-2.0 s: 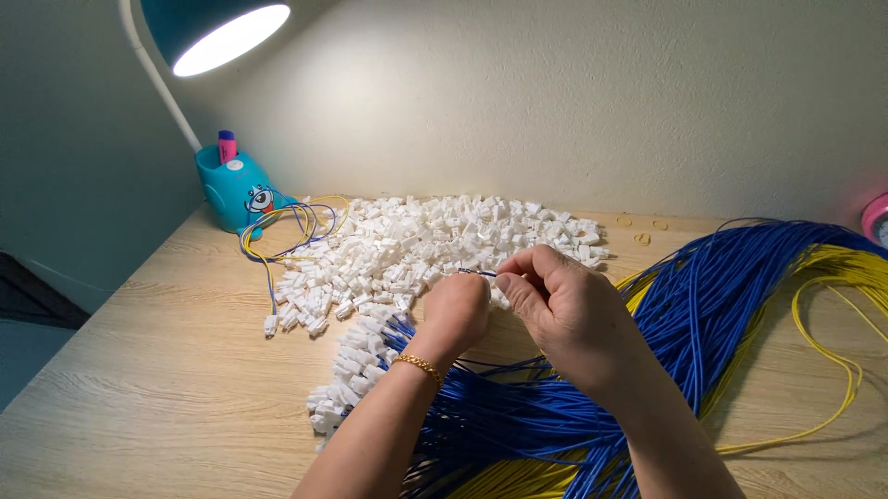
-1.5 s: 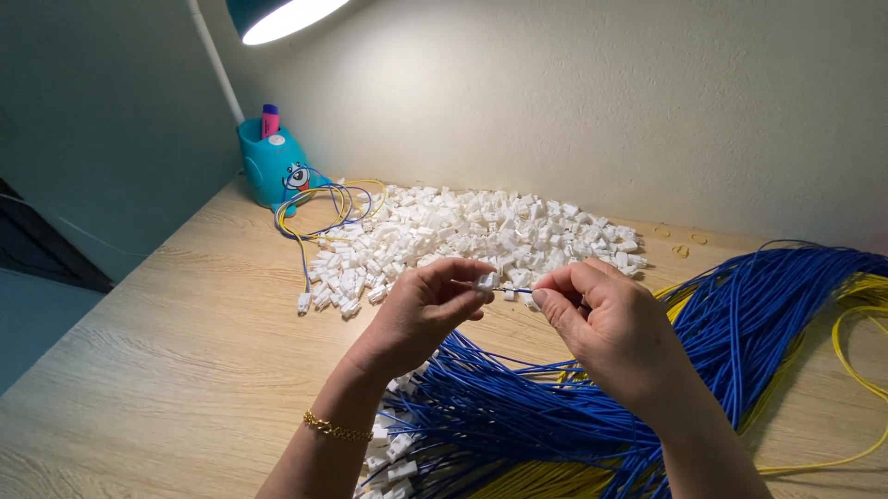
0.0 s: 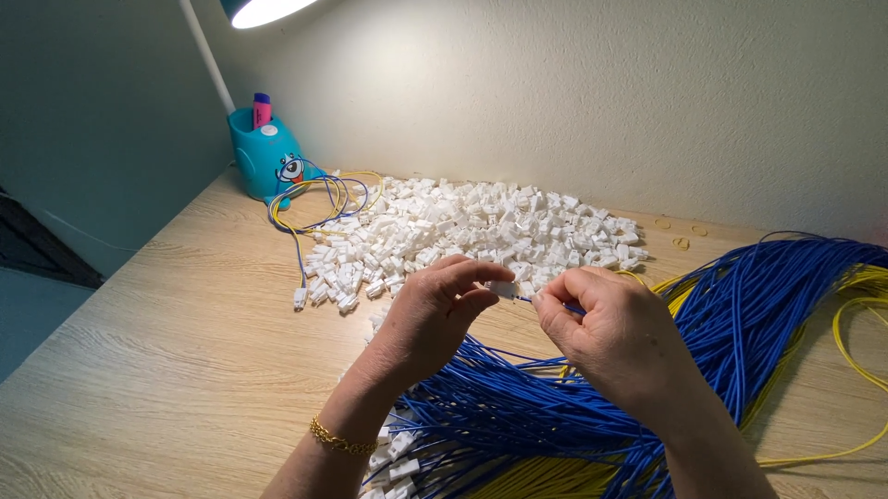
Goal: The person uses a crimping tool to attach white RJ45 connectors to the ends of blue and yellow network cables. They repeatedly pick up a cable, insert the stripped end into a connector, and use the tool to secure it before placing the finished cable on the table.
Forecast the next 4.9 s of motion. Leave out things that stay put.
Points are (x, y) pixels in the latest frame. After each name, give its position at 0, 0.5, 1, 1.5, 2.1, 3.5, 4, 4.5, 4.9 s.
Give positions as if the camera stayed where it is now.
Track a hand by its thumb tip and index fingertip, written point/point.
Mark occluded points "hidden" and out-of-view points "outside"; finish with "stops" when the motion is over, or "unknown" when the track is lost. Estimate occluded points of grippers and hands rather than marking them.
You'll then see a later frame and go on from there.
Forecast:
blue wire with metal tip: (527, 299) (524, 294) (521, 298) (520, 298) (445, 315) hidden hidden hidden hidden
white plastic connector: (504, 288) (502, 288) (500, 288) (505, 291) (426, 293) hidden hidden hidden hidden
small bunch of blue wires: hidden hidden hidden hidden hidden (563, 326) (517, 299) (545, 284) (552, 286)
left hand: (493, 296)/(511, 281) (498, 300)/(510, 276) (507, 299)/(512, 282) (511, 300)/(517, 287) (433, 313)/(436, 287) (386, 228)/(468, 211) (448, 246)/(476, 220) (466, 259)/(483, 246) (482, 272)/(483, 267)
right hand: (543, 303)/(553, 324) (537, 299)/(544, 314) (533, 296)/(546, 320) (529, 299)/(540, 323) (549, 285)/(547, 284) (565, 348)/(546, 351) (517, 316)/(505, 322) (542, 304)/(532, 301) (544, 304)/(539, 297)

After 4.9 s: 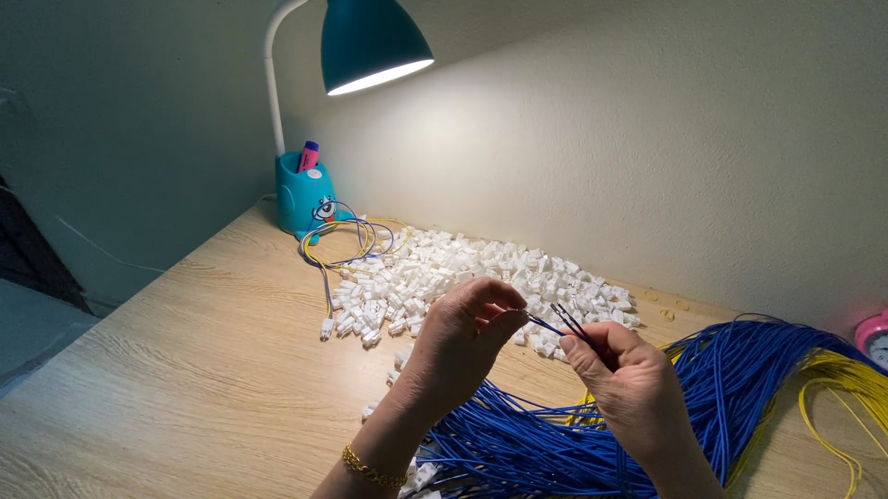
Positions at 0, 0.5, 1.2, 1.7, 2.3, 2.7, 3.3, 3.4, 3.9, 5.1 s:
small bunch of blue wires: (577, 333) (594, 338) (571, 341) (579, 339) (609, 320) (610, 321) (583, 330) stops
left hand: (522, 314)/(522, 310) (526, 322)/(525, 318) (524, 311)/(528, 289) (522, 315)/(521, 300) (531, 328)/(516, 329) (521, 318)/(520, 317) (499, 301)/(504, 291) (499, 299)/(501, 298) (495, 298)/(507, 314) (505, 303)/(510, 320)
right hand: (567, 349)/(560, 343) (570, 343)/(559, 351) (559, 342)/(537, 361) (538, 337)/(544, 345) (578, 311)/(575, 328) (582, 315)/(576, 332) (556, 339)/(552, 357) (558, 338)/(551, 353) (558, 331)/(554, 352) (553, 337)/(570, 363)

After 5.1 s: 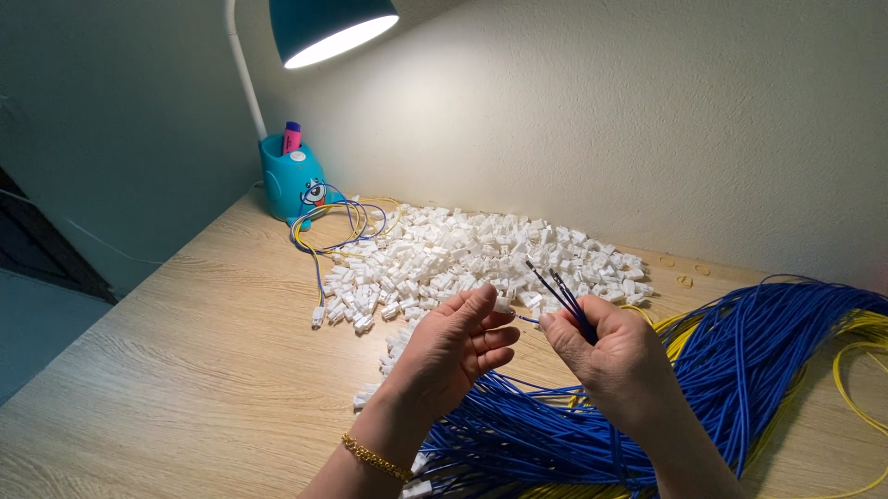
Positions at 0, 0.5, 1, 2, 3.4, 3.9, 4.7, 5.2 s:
small bunch of blue wires: (579, 319) (578, 319) (568, 321) (568, 319) (581, 320) (576, 323) (620, 282) (615, 293)
white plastic connector: (499, 304) (506, 310) (517, 314) (521, 312) (518, 312) (520, 316) hidden hidden
left hand: (490, 289)/(499, 305) (498, 298)/(501, 303) (507, 304)/(506, 305) (512, 304)/(511, 303) (518, 314)/(529, 301) (520, 319)/(531, 304) (431, 332)/(441, 310) (550, 308)/(536, 310)
right hand: (545, 323)/(565, 350) (542, 323)/(559, 349) (532, 326)/(545, 346) (533, 325)/(548, 352) (544, 325)/(548, 331) (537, 330)/(540, 335) (603, 285)/(580, 296) (593, 286)/(580, 303)

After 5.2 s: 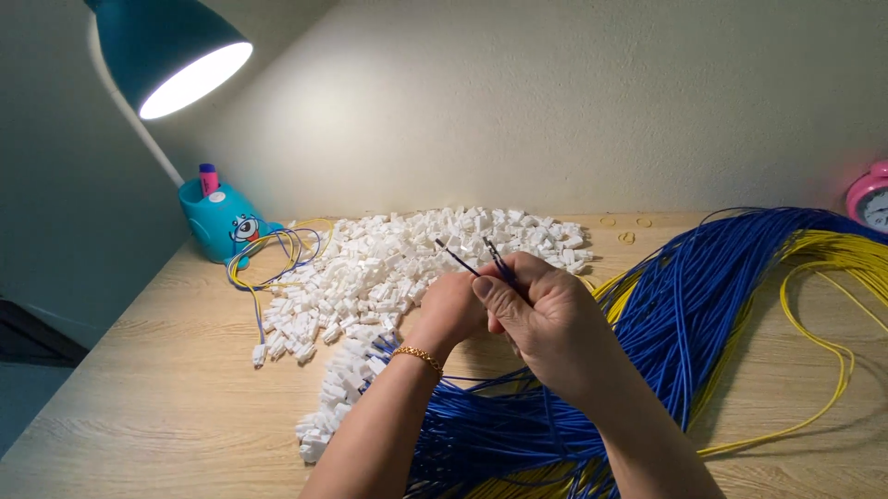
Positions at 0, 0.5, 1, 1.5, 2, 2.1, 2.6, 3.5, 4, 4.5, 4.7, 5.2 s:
small bunch of blue wires: (508, 277) (496, 285) (488, 299) (486, 303) (481, 305) (474, 306) (475, 310) (485, 269) (461, 284) (467, 285) stops
white plastic connector: hidden hidden (402, 304) (408, 309) (415, 314) (416, 315) (422, 318) hidden hidden hidden hidden hidden
left hand: (493, 294)/(485, 298) (439, 287)/(446, 270) (389, 313)/(404, 290) (393, 315)/(411, 293) (399, 315)/(417, 297) (402, 317)/(420, 300) (407, 319)/(424, 303) (407, 297)/(408, 283) (436, 287)/(444, 284) (448, 295)/(446, 293) (456, 298)/(462, 306) (446, 291)/(452, 282)
right hand: (484, 276)/(479, 294) (467, 292)/(460, 292) (464, 313)/(494, 339) (461, 315)/(496, 342) (461, 318)/(500, 342) (461, 322)/(501, 342) (458, 325)/(492, 348) (487, 283)/(487, 297) (474, 298)/(480, 313) (479, 298)/(485, 314) stops

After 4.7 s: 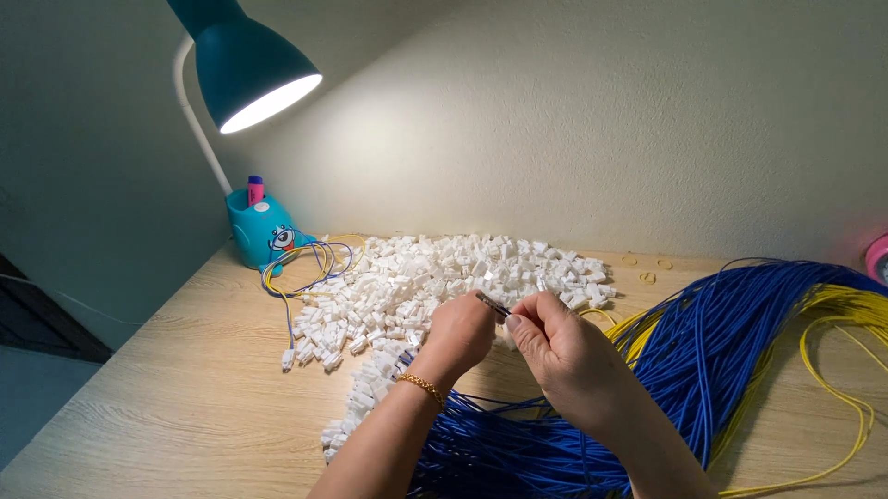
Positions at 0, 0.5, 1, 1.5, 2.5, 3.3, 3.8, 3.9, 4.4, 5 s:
small bunch of blue wires: (501, 309) (500, 312) (481, 331) (479, 320) (504, 323) (503, 325) stops
left hand: (480, 320)/(484, 329) (477, 312)/(483, 304) (453, 318)/(455, 325) (447, 313)/(451, 325) (441, 313)/(448, 294) (437, 313)/(448, 295) (441, 313)/(448, 296) (440, 312)/(448, 296) (443, 316)/(451, 295) (458, 322)/(464, 304)
right hand: (513, 322)/(516, 336) (513, 325)/(512, 336) (494, 340)/(491, 346) (492, 335)/(488, 336) (492, 343)/(496, 344) (488, 339)/(494, 332) (491, 340)/(500, 337) (490, 338)/(501, 343) stops

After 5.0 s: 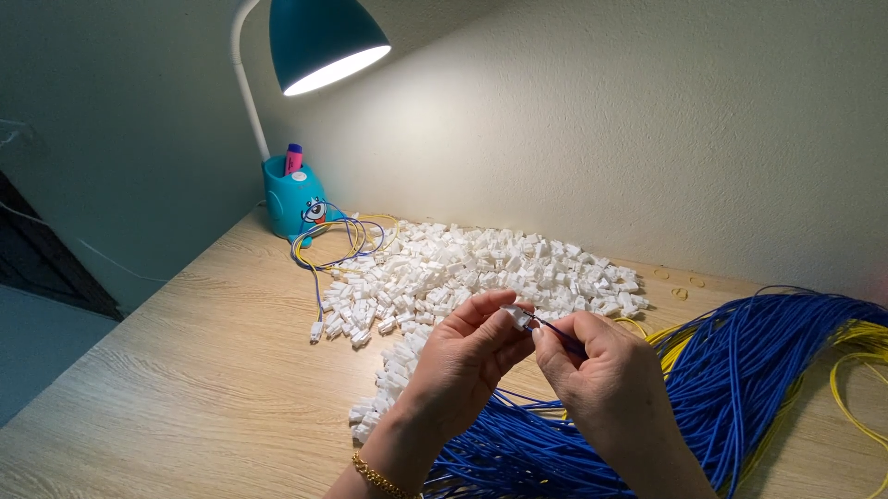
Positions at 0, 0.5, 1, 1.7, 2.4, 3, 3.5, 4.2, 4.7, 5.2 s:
small bunch of blue wires: (555, 330) (553, 327) (590, 288) (590, 297) (580, 304) (537, 334) (535, 331) (542, 335) (542, 344) (539, 351)
white plastic connector: hidden hidden hidden hidden hidden (514, 314) (502, 306) (511, 321) (516, 330) (520, 338)
left hand: (507, 315)/(513, 298) (509, 320)/(515, 304) (506, 325)/(509, 307) (565, 325)/(560, 337) (575, 345)/(568, 353) (518, 314)/(520, 281) (491, 304)/(503, 287) (519, 337)/(521, 310) (521, 344)/(527, 318) (522, 348)/(531, 333)
right hand: (536, 338)/(545, 346) (543, 332)/(544, 354) (602, 305)/(593, 308) (609, 314)/(603, 316) (599, 322)/(594, 322) (552, 343)/(552, 357) (546, 340)/(549, 359) (554, 344)/(562, 370) (556, 347)/(577, 380) (555, 353)/(576, 385)

